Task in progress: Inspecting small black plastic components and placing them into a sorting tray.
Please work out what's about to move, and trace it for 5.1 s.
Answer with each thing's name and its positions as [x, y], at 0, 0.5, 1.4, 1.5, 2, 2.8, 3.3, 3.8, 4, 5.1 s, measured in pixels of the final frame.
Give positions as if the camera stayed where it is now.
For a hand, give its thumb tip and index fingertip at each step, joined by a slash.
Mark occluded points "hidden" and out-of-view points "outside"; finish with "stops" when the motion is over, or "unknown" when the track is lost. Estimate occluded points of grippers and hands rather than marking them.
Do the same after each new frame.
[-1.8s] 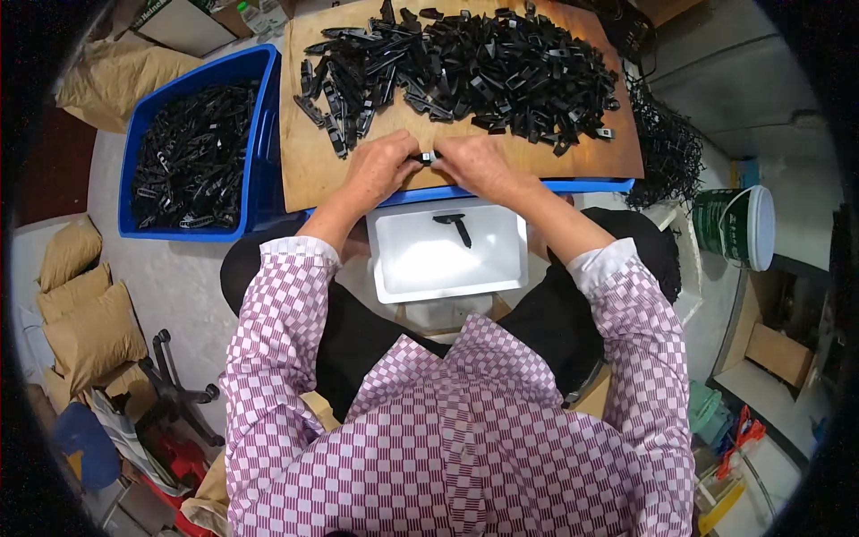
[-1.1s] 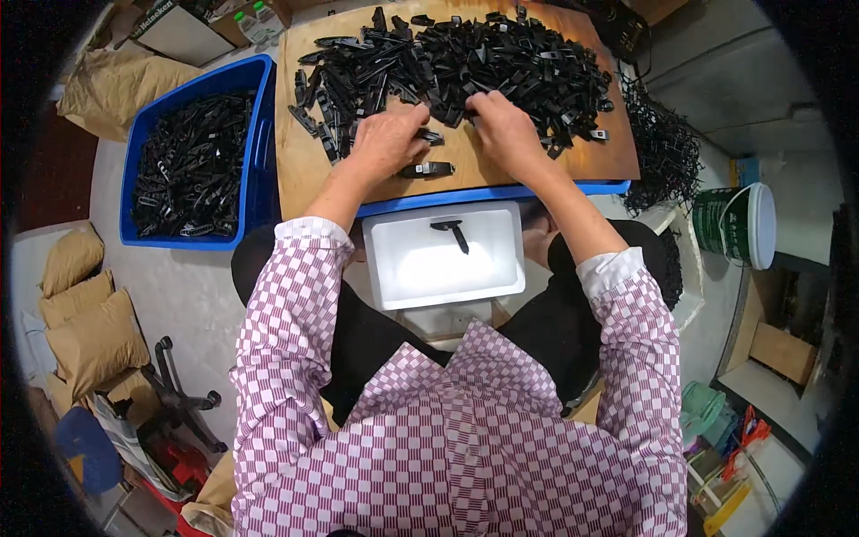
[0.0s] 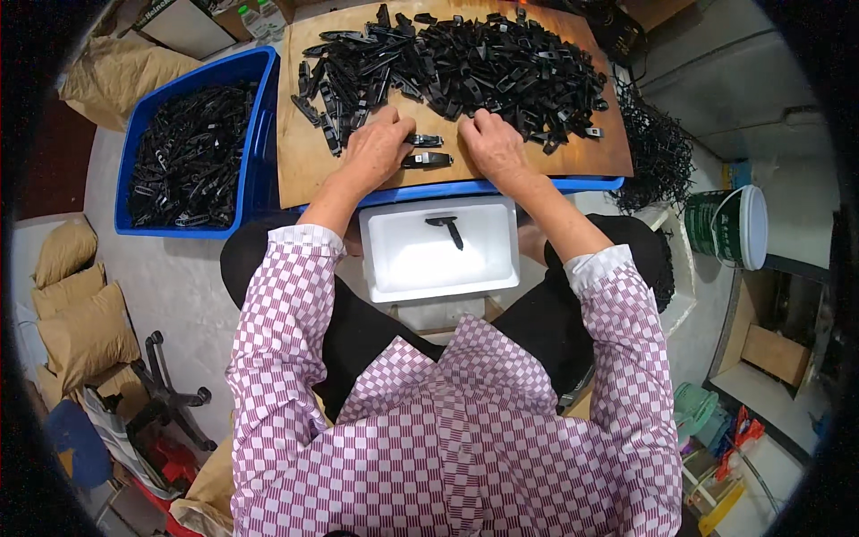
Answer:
black plastic clip: [427, 160] [427, 160] [427, 160] [427, 160] [427, 160] [447, 202] [435, 254] stops
black plastic clip: [423, 140] [426, 145] [423, 145] [424, 144] [425, 144] [445, 197] [439, 219] stops
black plastic clip: hidden hidden hidden hidden hidden hidden [362, 116] [388, 126] [415, 137] [418, 142]
small black plastic lever: [466, 124] [462, 128] [459, 128] [458, 128] [444, 141] hidden hidden hidden hidden hidden
left hand: [409, 148]/[407, 134] [412, 153]/[411, 140] [404, 151]/[402, 140] [404, 151]/[403, 139] [409, 149]/[404, 140] [428, 198]/[428, 186] [367, 125]/[357, 117] [379, 123]/[384, 111] [401, 137]/[406, 124] [408, 145]/[404, 136]
right hand: [472, 135]/[471, 125] [468, 123]/[463, 116] [468, 131]/[471, 118] [467, 131]/[469, 120] [452, 143]/[456, 133] [489, 135]/[485, 124] [459, 137]/[455, 126] [472, 145]/[476, 133] [471, 142]/[480, 133] [442, 144]/[456, 135]

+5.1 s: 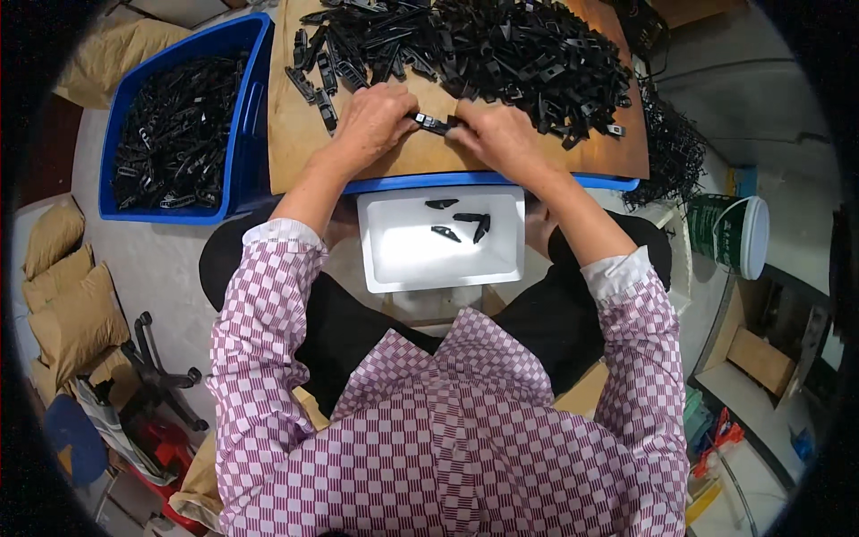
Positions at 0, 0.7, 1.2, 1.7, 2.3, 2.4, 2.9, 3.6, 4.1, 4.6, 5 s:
black plastic clip: [428, 122] [424, 125] [469, 210] stops
black plastic clip: hidden hidden [370, 124] [426, 126] [422, 126] [428, 133] [433, 138] stops
black plastic clip: [354, 80] [354, 80] [354, 80] [354, 80] [354, 80] [354, 80] [354, 80] [360, 80] [401, 85] [422, 109] [432, 120]
small black plastic lever: hidden hidden hidden hidden hidden hidden hidden hidden [499, 72] [475, 117] [462, 111]
left hand: [414, 122]/[410, 112] [416, 133]/[413, 120] [377, 109]/[374, 96] [420, 132]/[418, 116] [401, 132]/[396, 118] [407, 135]/[403, 123] [415, 142]/[411, 132] [357, 88]/[364, 72] [401, 83]/[400, 71] [406, 112]/[404, 96] [410, 124]/[407, 113]
right hand: [452, 123]/[468, 115] [439, 120]/[457, 108] [513, 107]/[513, 99] [487, 129]/[475, 111] [468, 134]/[477, 121] [464, 135]/[476, 123] [453, 142]/[467, 134] [477, 82]/[499, 76] [497, 82]/[506, 74] [474, 124]/[488, 111] [459, 123]/[477, 113]

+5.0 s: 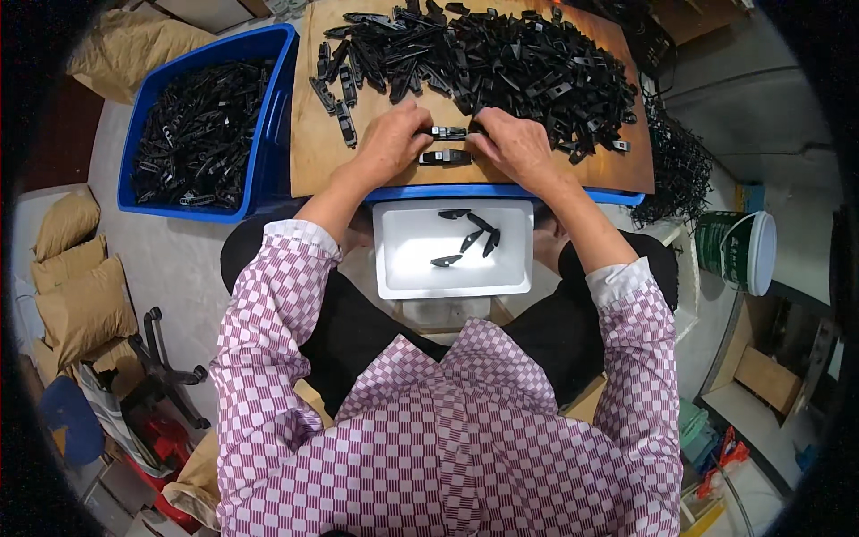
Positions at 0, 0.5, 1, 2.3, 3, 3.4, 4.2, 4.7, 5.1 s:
black plastic clip: [446, 133] [444, 134] [435, 224] stops
black plastic clip: [345, 125] [345, 125] [345, 125] [436, 146] [441, 153] [435, 156] [448, 167] stops
black plastic clip: hidden hidden hidden hidden hidden hidden [403, 87] [420, 114] [434, 136]
small black plastic lever: hidden hidden hidden [482, 107] [462, 145] hidden hidden hidden hidden
small black plastic lever: hidden hidden hidden hidden hidden hidden hidden [504, 116] [497, 148]
left hand: [425, 138]/[423, 128] [429, 142]/[428, 134] [433, 193]/[433, 177] [423, 151]/[424, 141] [424, 157]/[422, 148] [425, 162]/[424, 153] [407, 95]/[388, 87] [406, 129]/[398, 119] [417, 143]/[417, 129]
right hand: [472, 139]/[489, 129] [460, 142]/[472, 130] [479, 194]/[485, 177] [481, 122]/[486, 106] [467, 153]/[474, 141] [445, 166]/[456, 155] [513, 122]/[527, 114] [504, 140]/[503, 131] [497, 153]/[501, 134]

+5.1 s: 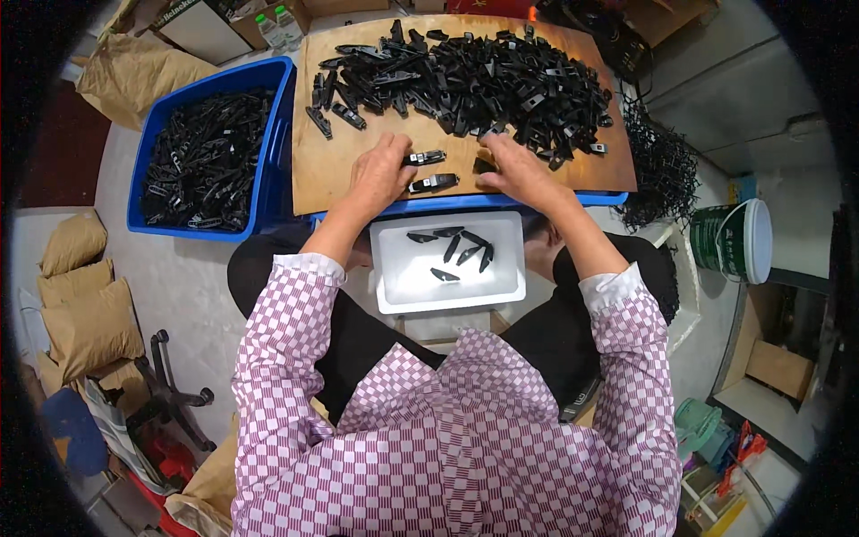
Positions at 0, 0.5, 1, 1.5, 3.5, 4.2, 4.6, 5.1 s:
black plastic clip: [424, 158] [443, 169] [439, 168] [436, 166] hidden hidden hidden hidden
black plastic clip: [348, 115] [348, 115] [348, 115] [348, 115] [396, 153] [417, 166] stops
small black plastic lever: [483, 165] [464, 167] [451, 165] [458, 155] hidden hidden hidden hidden
small black plastic lever: hidden hidden hidden hidden [504, 129] [463, 163] [456, 156] [443, 169]
left hand: [409, 166]/[408, 153] [427, 176]/[426, 168] [425, 174]/[423, 167] [419, 171]/[419, 161] [388, 162]/[394, 142] [406, 175]/[403, 162] [400, 172]/[398, 160] [400, 170]/[398, 163]
right hand: [484, 170]/[487, 152] [468, 173]/[478, 163] [456, 169]/[462, 160] [461, 162]/[471, 152] [512, 134]/[515, 123] [467, 165]/[475, 152] [458, 168]/[466, 155] [446, 177]/[454, 163]

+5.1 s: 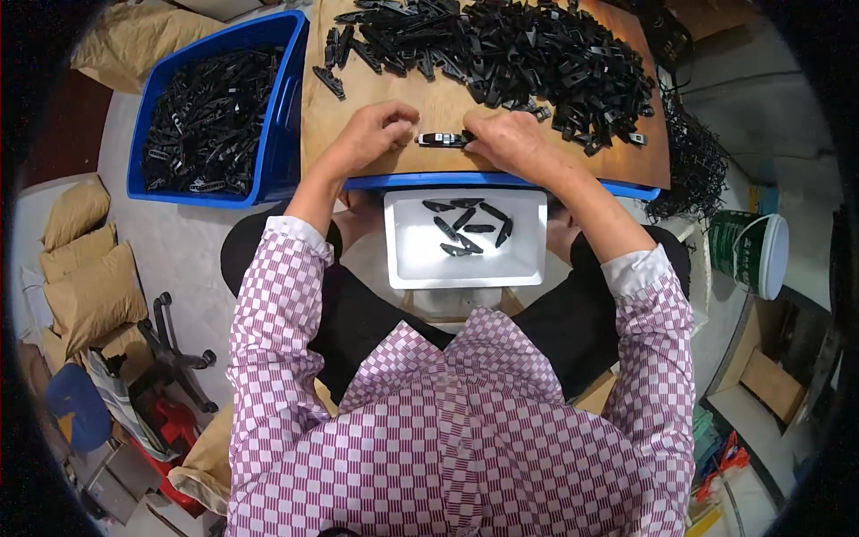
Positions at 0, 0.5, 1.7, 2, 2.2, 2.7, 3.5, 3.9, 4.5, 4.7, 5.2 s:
black plastic clip: hidden hidden [428, 61] [431, 100] [448, 120] [456, 125] [460, 140] [463, 147] [463, 176] [452, 194] [426, 239]
black plastic clip: hidden hidden hidden hidden hidden hidden hidden hidden hidden [431, 65] [421, 81]
small black plastic lever: hidden hidden hidden [479, 132] [490, 132] [502, 132] [488, 134] [484, 151] hidden hidden hidden
left hand: [419, 134]/[416, 126] [432, 151]/[427, 140] [426, 87]/[434, 75] [435, 91]/[433, 85] [432, 101]/[429, 103] [441, 129]/[436, 114] [446, 141]/[449, 127] [446, 149]/[444, 139] [449, 143]/[455, 126] [430, 83]/[431, 64] [432, 85]/[425, 77]
right hand: [468, 146]/[478, 132] [455, 153]/[459, 139] [530, 118]/[526, 100] [489, 136]/[484, 123] [499, 139]/[496, 131] [514, 139]/[515, 130] [491, 145]/[503, 136] [487, 162]/[499, 153] [517, 112]/[521, 106] [515, 114]/[513, 107] [504, 116]/[512, 105]

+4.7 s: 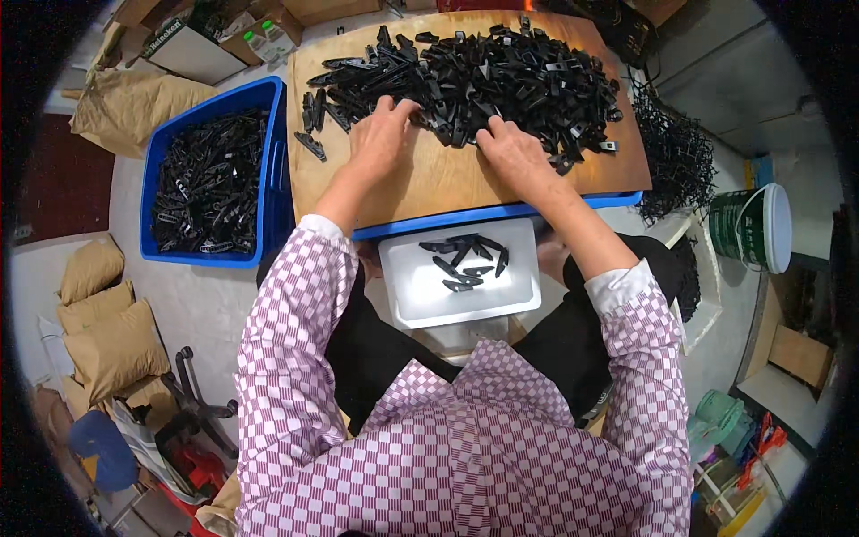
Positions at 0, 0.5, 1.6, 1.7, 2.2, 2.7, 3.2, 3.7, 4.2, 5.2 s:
black plastic clip: [446, 233] [427, 279] stops
black plastic clip: [407, 113] [400, 130] [442, 180] [443, 183] [439, 192] hidden hidden hidden hidden hidden
black plastic clip: hidden hidden hidden hidden hidden [415, 86] [415, 148] [413, 171] [421, 178] [441, 188]
small black plastic lever: hidden [491, 136] [462, 180] [462, 184] hidden hidden hidden hidden hidden hidden
small black plastic lever: hidden hidden hidden hidden hidden hidden [477, 144] [483, 170] [486, 166] [460, 190]
left hand: [408, 130]/[407, 111] [411, 132]/[403, 125] [430, 185]/[424, 175] [430, 187]/[424, 177] [434, 197]/[433, 182] [408, 106]/[420, 87] [397, 128]/[392, 129] [407, 165]/[397, 152] [413, 176]/[407, 167] [425, 192]/[421, 183]
right hand: [493, 147]/[490, 141] [483, 150]/[489, 138] [465, 189]/[475, 180] [465, 193]/[476, 185] [447, 191]/[459, 180] [491, 140]/[495, 130] [479, 149]/[482, 138] [488, 169]/[490, 153] [487, 175]/[495, 160] [459, 200]/[473, 190]

